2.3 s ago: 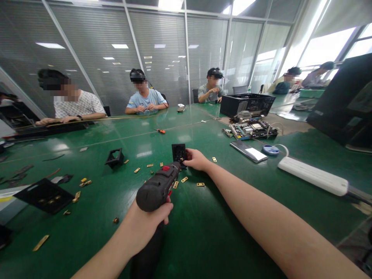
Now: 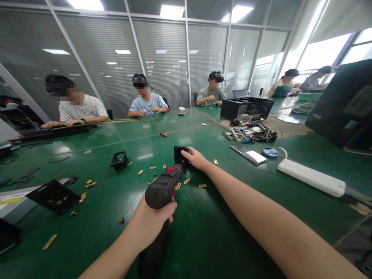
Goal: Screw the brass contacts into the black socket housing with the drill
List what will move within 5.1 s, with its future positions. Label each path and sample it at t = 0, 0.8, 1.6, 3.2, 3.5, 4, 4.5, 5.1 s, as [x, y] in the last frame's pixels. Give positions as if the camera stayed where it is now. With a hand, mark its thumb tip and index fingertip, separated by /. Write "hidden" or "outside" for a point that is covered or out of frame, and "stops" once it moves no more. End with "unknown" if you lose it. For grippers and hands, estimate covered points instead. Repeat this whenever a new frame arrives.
left hand: [178, 202]/[174, 204] [177, 200]/[175, 189] [178, 199]/[174, 196] [171, 196]/[170, 198] [173, 196]/[170, 196] [171, 195]/[169, 200] [171, 196]/[168, 201] [170, 195]/[168, 186]

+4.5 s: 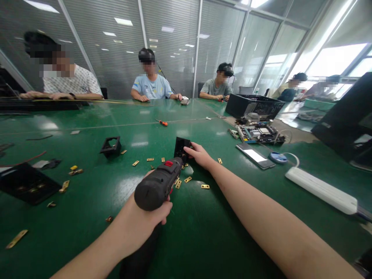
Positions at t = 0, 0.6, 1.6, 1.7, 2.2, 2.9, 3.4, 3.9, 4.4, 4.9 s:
left hand: [173, 201]/[169, 205] [172, 200]/[170, 187] [174, 200]/[167, 216] [174, 200]/[167, 217] [174, 201]/[170, 204] [174, 203]/[172, 202] [174, 203]/[171, 204] [174, 202]/[169, 193] [173, 202]/[168, 191] unknown
right hand: [184, 148]/[182, 148] [182, 149]/[181, 147] [183, 149]/[181, 146] [183, 150]/[181, 147] [182, 155]/[180, 148] [183, 163]/[182, 147] [183, 157]/[180, 148] [182, 152]/[180, 147] stops

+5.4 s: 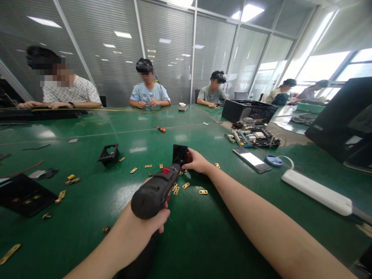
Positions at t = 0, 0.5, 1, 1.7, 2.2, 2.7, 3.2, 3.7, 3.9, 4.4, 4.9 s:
left hand: [170, 207]/[170, 204] [171, 208]/[169, 205] [171, 208]/[170, 209] [171, 208]/[169, 208] [172, 208]/[170, 208] [172, 208]/[170, 208] [171, 208]/[170, 209] [170, 208]/[170, 213] [170, 208]/[170, 210] [171, 207]/[170, 210] [171, 206]/[169, 207]

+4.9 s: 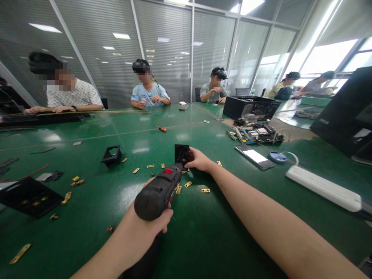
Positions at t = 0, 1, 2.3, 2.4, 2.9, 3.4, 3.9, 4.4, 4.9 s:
left hand: [173, 206]/[171, 206] [174, 208]/[172, 209] [173, 208]/[173, 195] [173, 209]/[173, 196] [174, 208]/[174, 191] [174, 208]/[175, 194] [174, 206]/[173, 202] [174, 207]/[173, 203] [174, 207]/[173, 192]
right hand: [182, 156]/[180, 153] [182, 157]/[180, 153] [182, 158]/[179, 153] [182, 158]/[180, 153] [182, 158]/[180, 153] [181, 161]/[180, 153] [181, 161]/[180, 152] [181, 163]/[180, 153] [181, 164]/[180, 153]

